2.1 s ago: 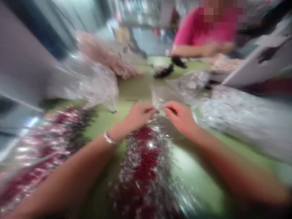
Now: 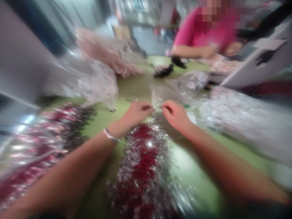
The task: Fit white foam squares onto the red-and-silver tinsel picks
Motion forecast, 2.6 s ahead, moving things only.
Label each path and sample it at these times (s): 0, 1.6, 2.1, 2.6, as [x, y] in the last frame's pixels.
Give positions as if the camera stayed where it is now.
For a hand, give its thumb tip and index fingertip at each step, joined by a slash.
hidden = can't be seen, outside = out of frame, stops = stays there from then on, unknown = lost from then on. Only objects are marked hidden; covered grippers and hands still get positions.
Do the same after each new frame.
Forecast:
nearly empty clear plastic bag: [180, 91] [180, 91] [175, 99] [189, 81]
red-and-silver tinsel pick: [158, 108] [138, 102] [140, 93] [151, 111]
left hand: [154, 110]/[153, 113] [135, 103]/[135, 106] [135, 96]/[135, 96] [149, 110]/[147, 115]
right hand: [163, 109]/[161, 110] [203, 87]/[202, 97] [194, 124]/[190, 123] [220, 83]/[219, 92]

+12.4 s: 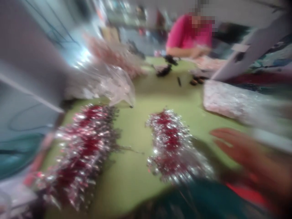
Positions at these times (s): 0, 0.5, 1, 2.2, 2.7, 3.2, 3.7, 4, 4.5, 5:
pile of red-and-silver tinsel picks: [171, 145] [167, 137] [159, 128] [172, 107] [176, 102] [178, 99] stops
pile of red-and-silver tinsel picks: [82, 152] [82, 152] [82, 152] [82, 152] [82, 152] [81, 153] [88, 146] [95, 148] [141, 154] [179, 129]

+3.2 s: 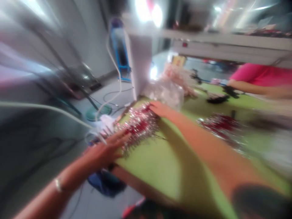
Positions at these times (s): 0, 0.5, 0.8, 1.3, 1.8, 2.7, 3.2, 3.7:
pile of red-and-silver tinsel picks: [138, 125] [140, 124] [143, 127] [168, 150] [214, 157] [235, 152] [219, 146] hidden
left hand: [120, 148]/[129, 135] [139, 144]/[146, 131] [144, 145]/[153, 136] [178, 189]/[192, 174] [236, 196]/[254, 190] [249, 165]/[240, 161] [236, 183]/[253, 174] [234, 159]/[243, 156]
right hand: [150, 106]/[148, 105] [144, 109]/[144, 108] [149, 113]/[148, 112] [177, 136]/[173, 129] [227, 148]/[217, 140] [268, 153]/[258, 143] [220, 109]/[221, 107] [215, 110]/[217, 114]

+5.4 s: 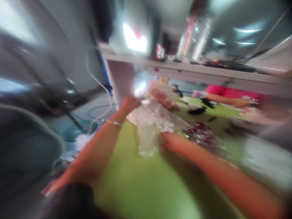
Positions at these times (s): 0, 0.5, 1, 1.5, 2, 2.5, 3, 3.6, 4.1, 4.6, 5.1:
clear bag of white foam squares: [151, 122] [151, 121] [145, 118] [144, 120] stops
white foam square: hidden hidden hidden [161, 150] [172, 153] [184, 157] [191, 168] [195, 182] [196, 193] [195, 178] [186, 215]
red-and-silver tinsel pick: hidden hidden hidden hidden hidden hidden [203, 176] [200, 185] [203, 194] [200, 181] outside
white foam square: hidden hidden hidden hidden hidden [161, 144] [161, 144] [161, 144] [161, 144] [172, 152] [186, 163]
left hand: [144, 107]/[141, 111] [140, 97]/[138, 98] [138, 92]/[136, 89] [168, 142]/[164, 146] [166, 152]/[164, 149] [185, 160]/[182, 155] [192, 172]/[189, 164] [195, 185]/[192, 180] [187, 200]/[185, 194] [161, 145]/[160, 146] [186, 158]/[182, 162]
right hand: [164, 146]/[161, 136] [156, 154]/[156, 153] [142, 154]/[142, 154] [183, 179]/[179, 180] [216, 170]/[211, 167] [208, 169]/[205, 170] [205, 177]/[200, 178] [200, 185]/[201, 192] [204, 191]/[203, 197] [199, 183]/[200, 186] [207, 173]/[206, 175]

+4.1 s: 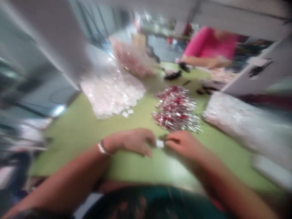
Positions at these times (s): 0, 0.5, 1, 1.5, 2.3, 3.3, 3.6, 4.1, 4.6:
white foam square: [160, 144] [162, 134] [152, 161] stops
red-and-silver tinsel pick: [166, 143] [166, 135] [165, 164] stops
white foam square: [130, 111] [140, 117] [153, 123] [155, 126] [152, 121] [155, 126] [155, 128] [156, 129] [159, 136]
left hand: [153, 151]/[153, 147] [132, 114]/[133, 115] [153, 119]/[152, 124] [155, 123]/[153, 129] [152, 119]/[151, 122] [156, 123]/[157, 127] [156, 125]/[156, 129] [157, 125]/[157, 131] [158, 133]/[159, 135]
right hand: [168, 141]/[168, 145] [167, 137]/[168, 139] [174, 128]/[173, 130] [174, 126]/[174, 128] [165, 126]/[162, 127] [165, 133]/[164, 132] [164, 134]/[163, 134] [163, 134]/[162, 135] [164, 137]/[166, 143]

